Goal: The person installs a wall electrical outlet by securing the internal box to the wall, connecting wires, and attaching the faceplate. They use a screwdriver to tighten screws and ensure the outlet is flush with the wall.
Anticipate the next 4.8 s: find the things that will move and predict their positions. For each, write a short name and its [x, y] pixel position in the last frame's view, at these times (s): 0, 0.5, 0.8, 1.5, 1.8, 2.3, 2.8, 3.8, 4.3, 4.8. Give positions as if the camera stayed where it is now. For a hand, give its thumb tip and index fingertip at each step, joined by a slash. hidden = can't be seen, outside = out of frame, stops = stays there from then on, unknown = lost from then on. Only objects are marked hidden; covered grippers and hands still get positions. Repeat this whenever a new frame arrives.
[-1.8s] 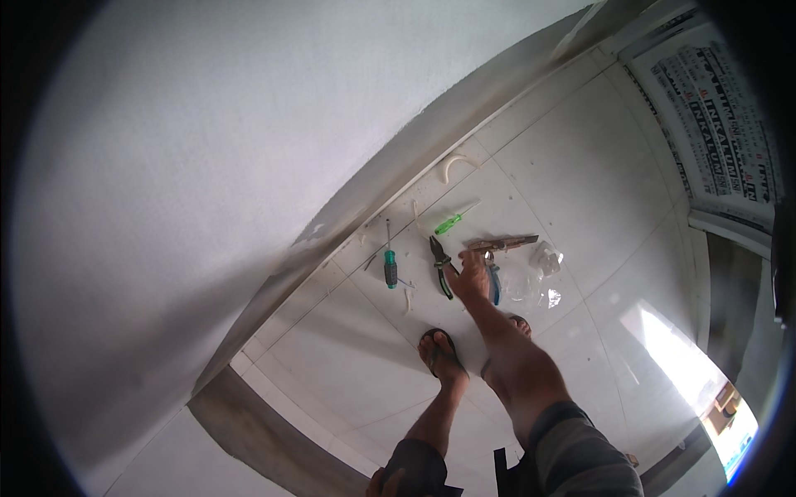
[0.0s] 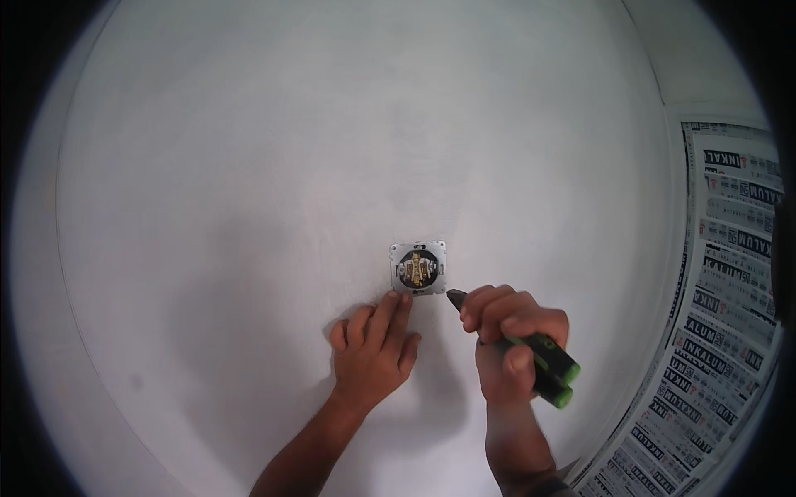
green and black pliers: [522, 342] [495, 323] [489, 306] [450, 315] [451, 305] [496, 309] [515, 443] outside outside outside
left hand: [412, 335]/[404, 298] [417, 333]/[408, 299] [416, 333]/[407, 301] [402, 327]/[406, 301] [411, 326]/[410, 300] [418, 333]/[411, 300] [407, 333]/[402, 303] [402, 315]/[378, 288] [383, 364]/[368, 330] outside
right hand: [531, 367]/[518, 327] [499, 346]/[496, 308] [484, 311]/[483, 289] [436, 330]/[435, 304] [437, 314]/[438, 285] [479, 311]/[481, 293] [486, 437]/[488, 426] outside outside outside

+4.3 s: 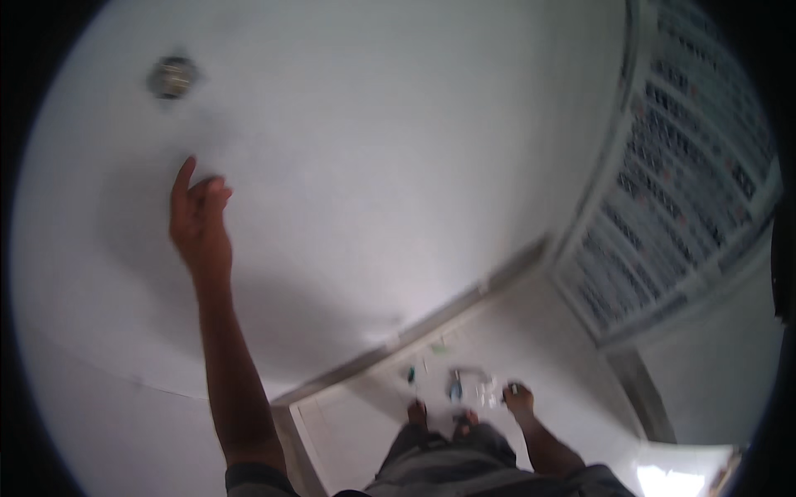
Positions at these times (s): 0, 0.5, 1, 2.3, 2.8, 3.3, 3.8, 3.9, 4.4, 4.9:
green and black pliers: [511, 393] [473, 406] [440, 374] [441, 368] [441, 368] hidden hidden hidden hidden hidden
left hand: [218, 182]/[196, 159] [406, 455]/[395, 439] [394, 442]/[385, 427] [394, 442]/[386, 426] [413, 444]/[409, 436] [464, 382]/[467, 376] [500, 385]/[504, 376] [500, 384]/[504, 376] [496, 387]/[502, 376] [563, 418]/[556, 420]
right hand: [506, 390]/[507, 395] [469, 407]/[472, 405] [442, 378]/[447, 375] [473, 435]/[477, 440] [484, 466]/[483, 463] [539, 403]/[539, 389] [549, 445]/[549, 437] [545, 452]/[545, 444] [530, 472]/[530, 469] [573, 392]/[564, 386]

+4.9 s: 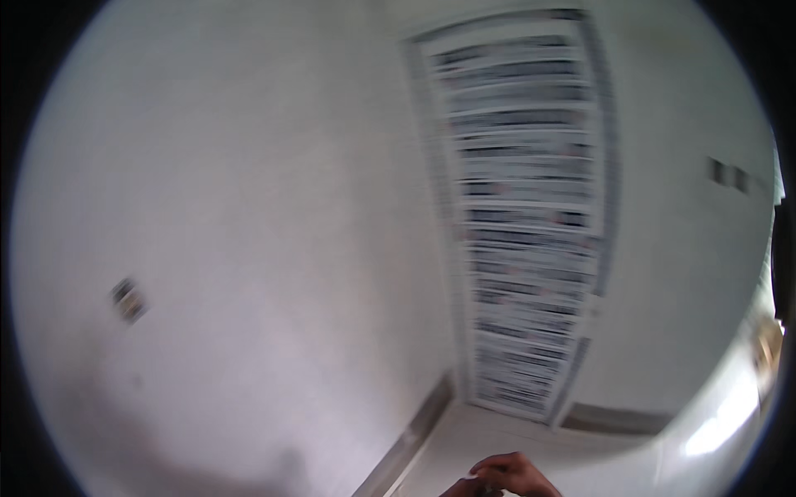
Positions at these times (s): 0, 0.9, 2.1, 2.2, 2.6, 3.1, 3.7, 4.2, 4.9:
large screwdriver with green and black handle: hidden [199, 316] [161, 305] [156, 304] [153, 304] [157, 308] [155, 304] [179, 332] [169, 331]
left hand: [501, 489]/[501, 494] [172, 298]/[183, 285] [158, 302]/[165, 284] [160, 306]/[164, 282] [157, 307]/[161, 284] [152, 292]/[157, 284] [151, 291]/[156, 283] [154, 312]/[165, 303] [143, 310]/[152, 298]
right hand: [480, 467]/[472, 467] [218, 340]/[199, 307] [169, 328]/[148, 314] [161, 326]/[139, 312] [155, 327]/[144, 306] [163, 328]/[143, 321] [154, 327]/[135, 315] [180, 357]/[172, 332] [174, 358]/[165, 330]

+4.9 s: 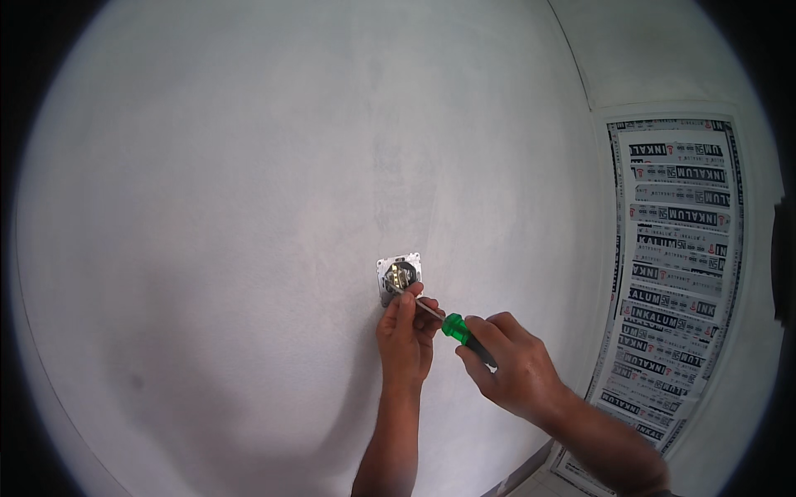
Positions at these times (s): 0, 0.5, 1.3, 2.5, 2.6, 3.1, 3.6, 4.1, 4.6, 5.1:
large screwdriver with green and black handle: [454, 326] [454, 302] [456, 301] [477, 298] [478, 297] [471, 267] [470, 269] [486, 318] [481, 346] [480, 348]
left hand: [404, 294]/[417, 286] [415, 295]/[430, 279] [412, 285]/[426, 284] [437, 272]/[433, 256] [436, 272]/[433, 255] [427, 263]/[437, 246] [420, 261]/[432, 252] [438, 290]/[446, 274] [439, 315]/[438, 292] [436, 316]/[437, 289]
right hand: [467, 354]/[472, 324] [465, 327]/[469, 307] [470, 326]/[468, 298] [494, 327]/[483, 295] [493, 327]/[482, 296] [503, 297]/[484, 276] [491, 297]/[479, 266] [498, 347]/[497, 309] [490, 373]/[491, 338] [488, 378]/[490, 341]

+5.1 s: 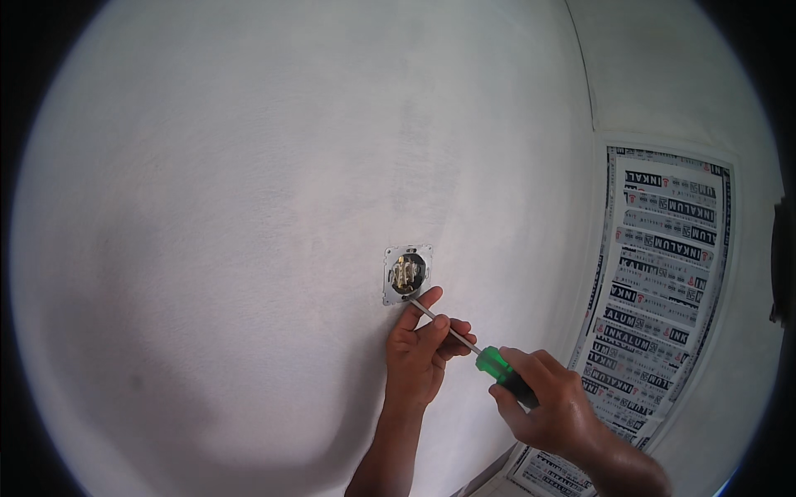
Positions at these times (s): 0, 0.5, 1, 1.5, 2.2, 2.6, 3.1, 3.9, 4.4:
large screwdriver with green and black handle: [488, 359] [492, 357] [491, 351] [491, 341] [482, 323] outside outside outside outside
left hand: [438, 320]/[439, 290] [440, 318]/[439, 288] [433, 317]/[437, 287] [428, 310]/[444, 298] [416, 299]/[431, 293] outside outside outside outside
right hand: [497, 393]/[502, 353] [501, 393]/[506, 350] [514, 380]/[504, 349] [506, 371]/[508, 342] [514, 352]/[512, 323] outside outside outside outside

